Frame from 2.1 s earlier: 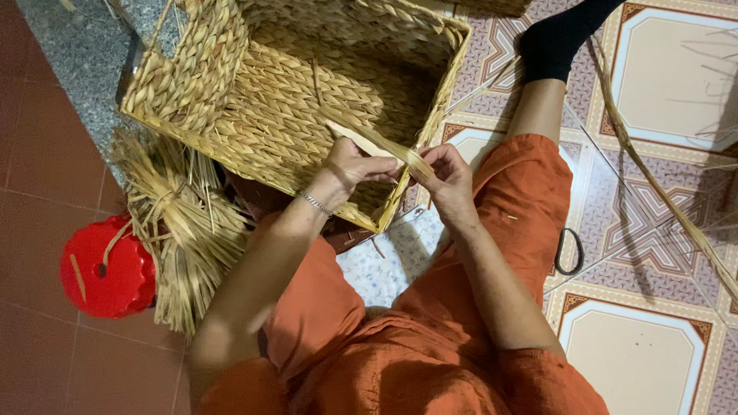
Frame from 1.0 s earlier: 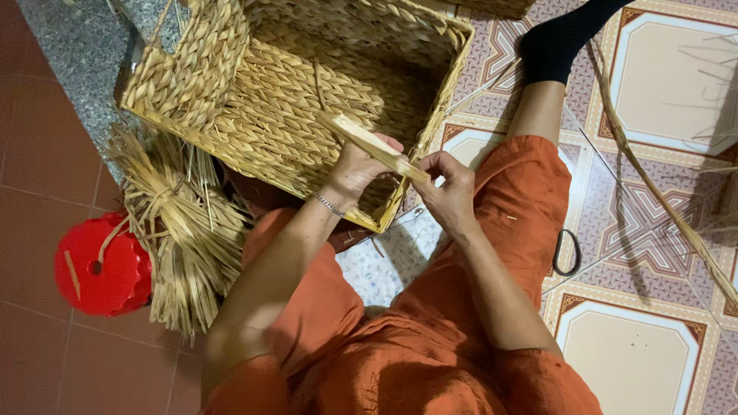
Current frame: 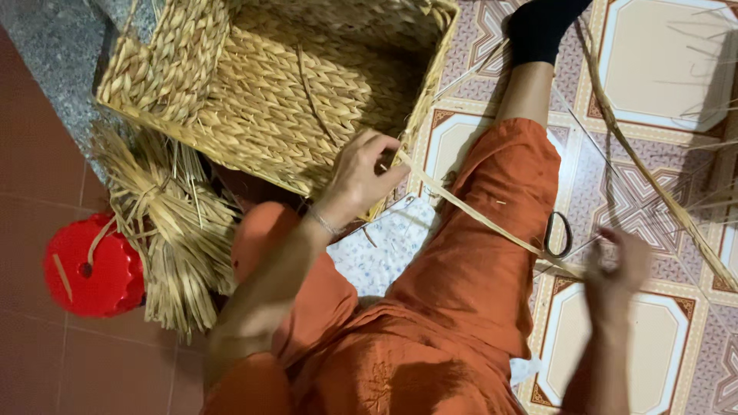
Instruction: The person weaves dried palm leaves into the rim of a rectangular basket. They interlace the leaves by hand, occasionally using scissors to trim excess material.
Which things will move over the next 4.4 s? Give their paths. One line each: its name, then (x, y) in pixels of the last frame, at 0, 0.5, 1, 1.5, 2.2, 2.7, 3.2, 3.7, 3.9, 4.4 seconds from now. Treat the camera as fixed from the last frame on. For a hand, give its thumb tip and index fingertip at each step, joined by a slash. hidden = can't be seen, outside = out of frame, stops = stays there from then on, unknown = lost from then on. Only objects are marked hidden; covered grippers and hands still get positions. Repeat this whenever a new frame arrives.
rectangular woven basket: (284, 92) (285, 84) (289, 84) (284, 99) (311, 133) (316, 136) (308, 105) stops
flat dried palm leaf strip: (484, 219) (497, 227) (479, 264) (179, 151) (112, 105) (126, 139) (263, 144) (312, 158) (319, 158) (350, 159)
left hand: (404, 168)/(392, 144) (396, 161)/(388, 160) (388, 151)/(385, 141) (181, 135)/(197, 135) (24, 85)/(61, 86) outside (120, 113)/(93, 131) (305, 112)/(339, 150) (401, 170)/(398, 166) (413, 173)/(410, 166)
right hand: (593, 243)/(600, 237) (418, 182)/(429, 189) (396, 256)/(389, 238) (405, 158)/(394, 141) (355, 184)/(345, 181) (373, 171)/(361, 162) (434, 157)/(421, 150) (428, 181)/(426, 154) (429, 179)/(426, 155) (424, 181)/(427, 175)

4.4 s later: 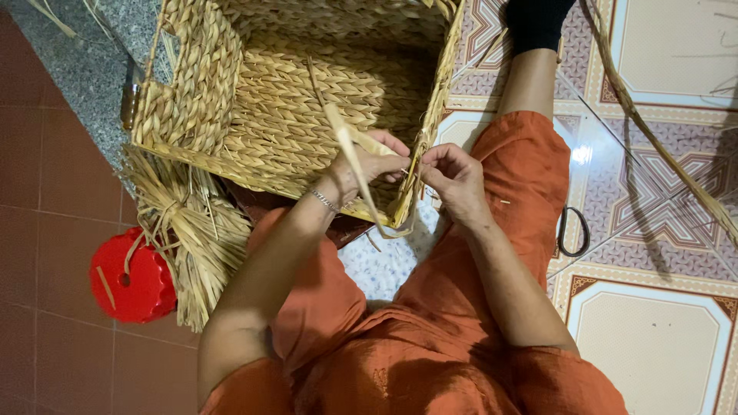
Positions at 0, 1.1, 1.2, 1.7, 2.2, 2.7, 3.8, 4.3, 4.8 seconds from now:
rectangular woven basket: (300, 101) (288, 103) (288, 103) (294, 101) (285, 98) (281, 91) (279, 94) (282, 99) (286, 103)
flat dried palm leaf strip: (348, 150) (480, 194) (499, 212) (511, 222) (492, 216) (524, 231) (404, 175) (345, 119) (220, 112)
left hand: (410, 161)/(408, 155) (411, 153)/(408, 157) (414, 156)/(408, 157) (415, 163)/(410, 155) (402, 157)/(400, 157) (399, 156)/(394, 161) (384, 151)/(390, 146) (282, 109)/(293, 110) (133, 78)/(99, 70)
right hand: (421, 168)/(424, 162) (584, 237)/(585, 238) (608, 266)/(610, 261) (616, 283)/(624, 290) (584, 230)/(592, 219) (429, 181)/(451, 187) (403, 146)/(404, 119) (403, 157)/(409, 138) (411, 157)/(408, 137)

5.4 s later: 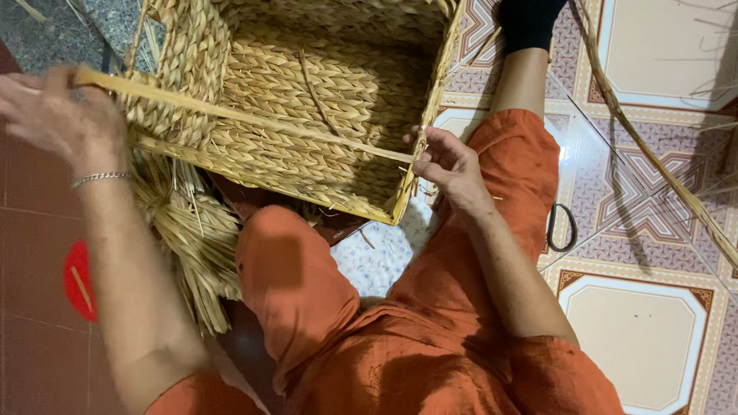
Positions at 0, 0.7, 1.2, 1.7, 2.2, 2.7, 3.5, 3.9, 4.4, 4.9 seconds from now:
rectangular woven basket: (294, 98) (296, 95) (298, 93) (296, 94) (295, 96) (297, 95) (286, 85) (287, 87) (283, 91) (287, 93)
flat dried palm leaf strip: (248, 119) (439, 103) (440, 90) (437, 105) (477, 200) (513, 227) (510, 210) (448, 193) (302, 188) (213, 109)
left hand: (106, 78)/(107, 75) (406, 158)/(405, 149) (410, 157)/(410, 151) (409, 147)/(409, 160) (411, 163)/(410, 154) (416, 158)/(413, 162) (414, 161)/(410, 143) (418, 184)/(419, 140) (323, 133)/(329, 125) (126, 96)/(123, 85)
right hand: (416, 165)/(416, 131) (418, 169)/(431, 162) (425, 169)/(428, 162) (423, 168)/(426, 164) (574, 244)/(578, 247) (602, 283)/(621, 283) (433, 183)/(440, 187) (447, 204)/(448, 204) (416, 153)/(424, 125) (412, 155)/(426, 126)

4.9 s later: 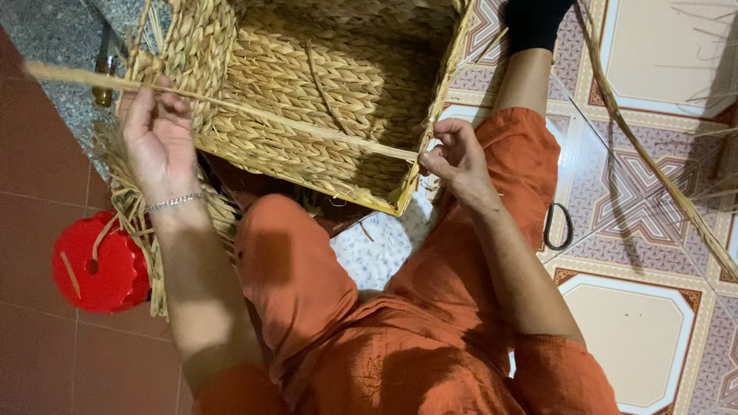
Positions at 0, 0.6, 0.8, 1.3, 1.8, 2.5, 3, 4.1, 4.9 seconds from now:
flat dried palm leaf strip: (225, 105) (271, 130) (288, 128) (370, 118) (395, 91) (423, 162) (506, 240) (504, 241) (415, 172)
left hand: (139, 89)/(137, 77) (157, 90)/(136, 80) (231, 95)/(265, 111) (404, 164)/(396, 153) (411, 173)/(405, 160) (414, 158)/(414, 160) (421, 173)/(419, 163) (410, 170)/(406, 177) (402, 145)/(404, 153)
right hand: (422, 159)/(436, 131) (421, 171)/(438, 133) (422, 174)/(439, 134) (417, 172)/(437, 154) (419, 176)/(422, 168) (470, 195)/(470, 189) (604, 313)/(607, 315) (434, 201)/(443, 210) (430, 163)/(421, 139)

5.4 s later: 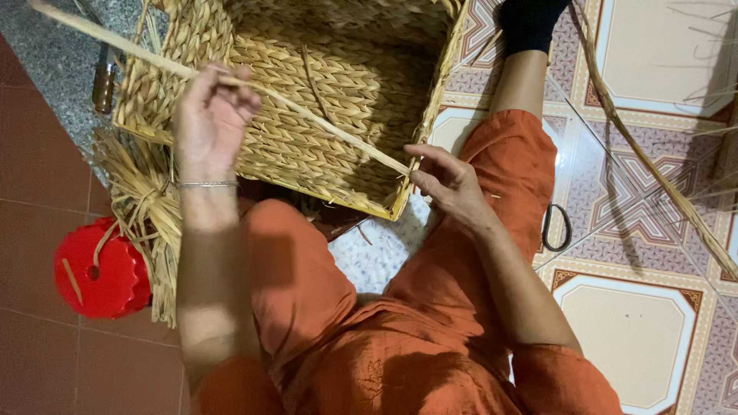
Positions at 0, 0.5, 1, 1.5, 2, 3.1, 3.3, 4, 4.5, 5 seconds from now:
flat dried palm leaf strip: (231, 81) (265, 97) (333, 105) (390, 97) (387, 123) (488, 244) (478, 231) (499, 254) (412, 225) (385, 182)
left hand: (212, 66)/(222, 67) (203, 65)/(156, 11) (304, 92)/(325, 112) (401, 170)/(397, 158) (400, 175)/(403, 165) (405, 188)/(408, 180) (412, 185)/(409, 182) (406, 180)/(400, 171) (415, 178)/(412, 171) (357, 146)/(360, 142)
right hand: (413, 175)/(408, 150) (416, 179)/(424, 137) (418, 182)/(435, 153) (417, 178)/(432, 171) (420, 187)/(421, 181) (569, 305)/(577, 301) (537, 237)/(541, 226) (433, 201)/(436, 212) (416, 205)/(413, 210) (404, 173)/(405, 165)

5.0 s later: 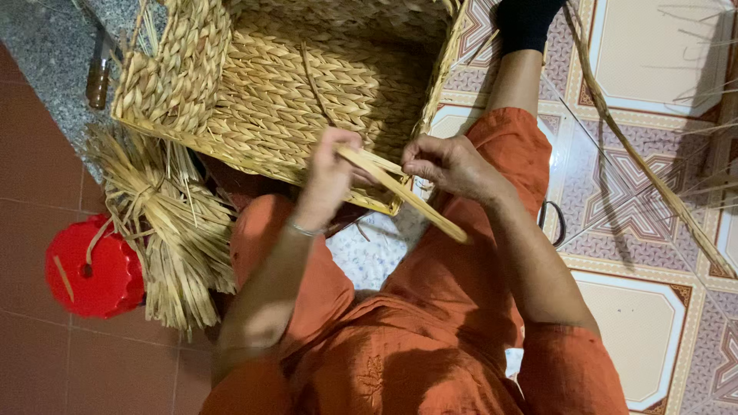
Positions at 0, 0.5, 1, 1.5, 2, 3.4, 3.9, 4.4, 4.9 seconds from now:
flat dried palm leaf strip: (386, 179) (248, 122) (253, 122) (346, 127) (376, 113) (468, 224) (475, 231) (425, 193) (438, 214)
left hand: (358, 143)/(361, 139) (168, 104)/(161, 95) (182, 104)/(156, 65) (377, 154)/(379, 146) (402, 168)/(400, 159) (403, 178)/(407, 169) (413, 172)/(406, 175) (412, 198)/(399, 176) (409, 187)/(402, 175)
right hand: (405, 170)/(405, 162) (412, 173)/(416, 132) (411, 173)/(420, 166) (414, 174)/(422, 168) (415, 173)/(423, 170) (547, 272)/(546, 280) (543, 268)/(554, 238) (432, 200)/(436, 209) (441, 219)/(449, 228)

